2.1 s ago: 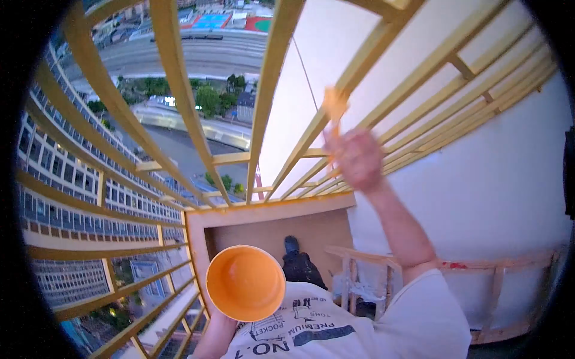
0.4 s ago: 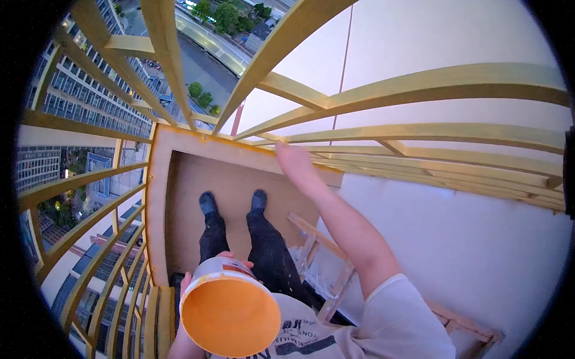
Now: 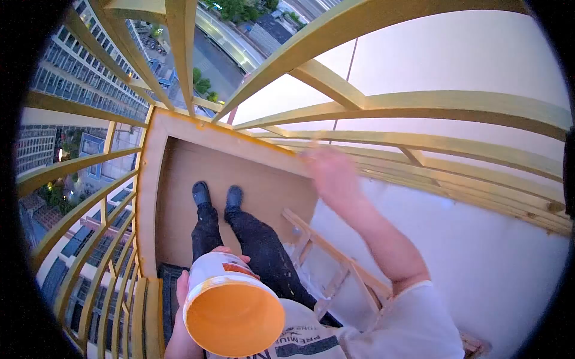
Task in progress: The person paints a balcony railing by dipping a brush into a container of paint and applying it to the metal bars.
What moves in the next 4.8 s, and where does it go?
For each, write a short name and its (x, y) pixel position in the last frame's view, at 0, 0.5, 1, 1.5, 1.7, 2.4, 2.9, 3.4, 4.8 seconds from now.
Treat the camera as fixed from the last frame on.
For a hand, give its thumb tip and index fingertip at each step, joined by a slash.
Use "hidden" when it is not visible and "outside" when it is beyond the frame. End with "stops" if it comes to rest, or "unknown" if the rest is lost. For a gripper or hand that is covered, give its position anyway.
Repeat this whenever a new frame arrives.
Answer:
white tub of orange paint: (232, 306) (237, 227) (230, 197) (227, 199) (217, 203) (212, 222) (230, 220) (227, 227) (220, 240)
orange paintbrush: (314, 145) (304, 199) (245, 199) (265, 207) (283, 178) (303, 148) (322, 151) (301, 137) hidden
left hand: (180, 262)/(223, 250) (198, 205)/(225, 188) (192, 177)/(219, 162) (192, 177)/(217, 164) (184, 183)/(206, 170) (184, 200)/(208, 185) (200, 196)/(225, 183) (197, 204)/(222, 192) (190, 214)/(218, 201)
right hand: (311, 160)/(311, 157) (333, 214)/(317, 205) (251, 201)/(241, 198) (273, 222)/(264, 208) (280, 193)/(280, 185) (303, 167)/(303, 161) (312, 160)/(316, 159) (303, 144)/(305, 144) (286, 142)/(287, 138)

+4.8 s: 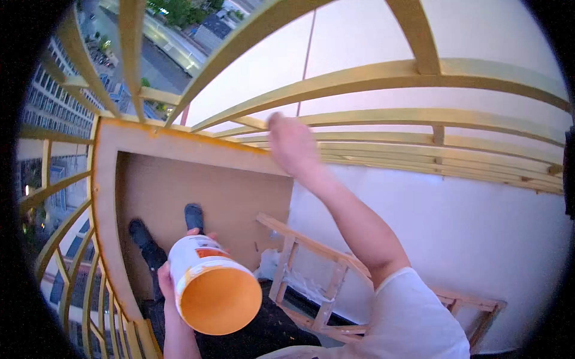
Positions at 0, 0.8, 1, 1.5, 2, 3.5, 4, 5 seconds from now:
white tub of orange paint: (215, 286) (214, 284) (217, 283) (223, 285) (222, 305) (160, 330) (165, 330) (165, 330)
orange paintbrush: hidden (258, 135) (261, 133) (247, 134) (435, 153) (143, 137) (146, 135) (145, 129)
left hand: (162, 261)/(195, 230) (163, 259)/(197, 230) (166, 257)/(198, 228) (173, 263)/(202, 232) (167, 287)/(200, 247) (109, 304)/(141, 263) (112, 304)/(145, 263) (114, 304)/(147, 264)
right hand: (273, 133)/(273, 128) (258, 153)/(257, 146) (254, 151)/(255, 142) (246, 146)/(245, 138) (429, 159)/(427, 152) (137, 143)/(141, 139) (149, 138)/(148, 121) (147, 131)/(146, 117)

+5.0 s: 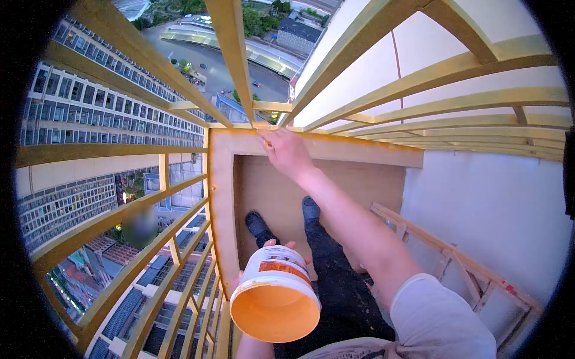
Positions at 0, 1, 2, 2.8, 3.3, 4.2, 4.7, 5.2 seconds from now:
white tub of orange paint: (275, 295) (278, 296) (281, 296) (279, 299) (306, 298) (267, 284) (258, 247) (265, 243)
orange paintbrush: (265, 136) (267, 120) (277, 114) (333, 126) (361, 134) (323, 206) (258, 265) (285, 250)
left hand: (235, 272)/(272, 242) (237, 274)/(273, 243) (239, 275)/(277, 243) (244, 267)/(271, 243) (267, 278)/(301, 245) (223, 271)/(253, 241) (207, 239)/(238, 205) (216, 232)/(243, 202)
right hand: (267, 138)/(264, 127) (266, 122)/(264, 113) (271, 130)/(271, 117) (335, 164)/(334, 162) (355, 154)/(353, 147) (329, 214)/(325, 211) (263, 275)/(248, 266) (291, 267)/(284, 260)

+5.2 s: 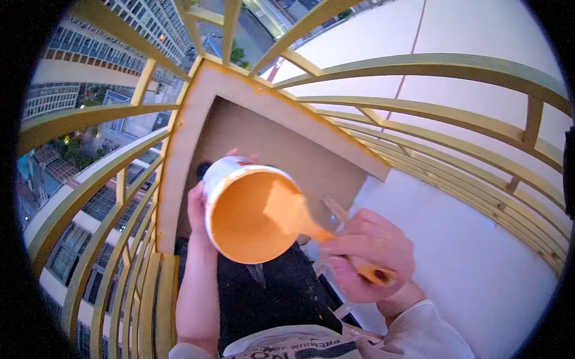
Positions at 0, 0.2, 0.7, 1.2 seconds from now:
white tub of orange paint: (253, 211) (238, 209) (240, 216) (244, 218)
orange paintbrush: (319, 233) (334, 154) (334, 125) (321, 106)
left hand: (197, 181)/(235, 151) (194, 181)/(228, 159) (199, 189)/(231, 168) (202, 188)/(237, 167)
right hand: (318, 256)/(320, 248) (331, 171)/(331, 160) (332, 127)/(335, 127) (332, 115)/(333, 115)

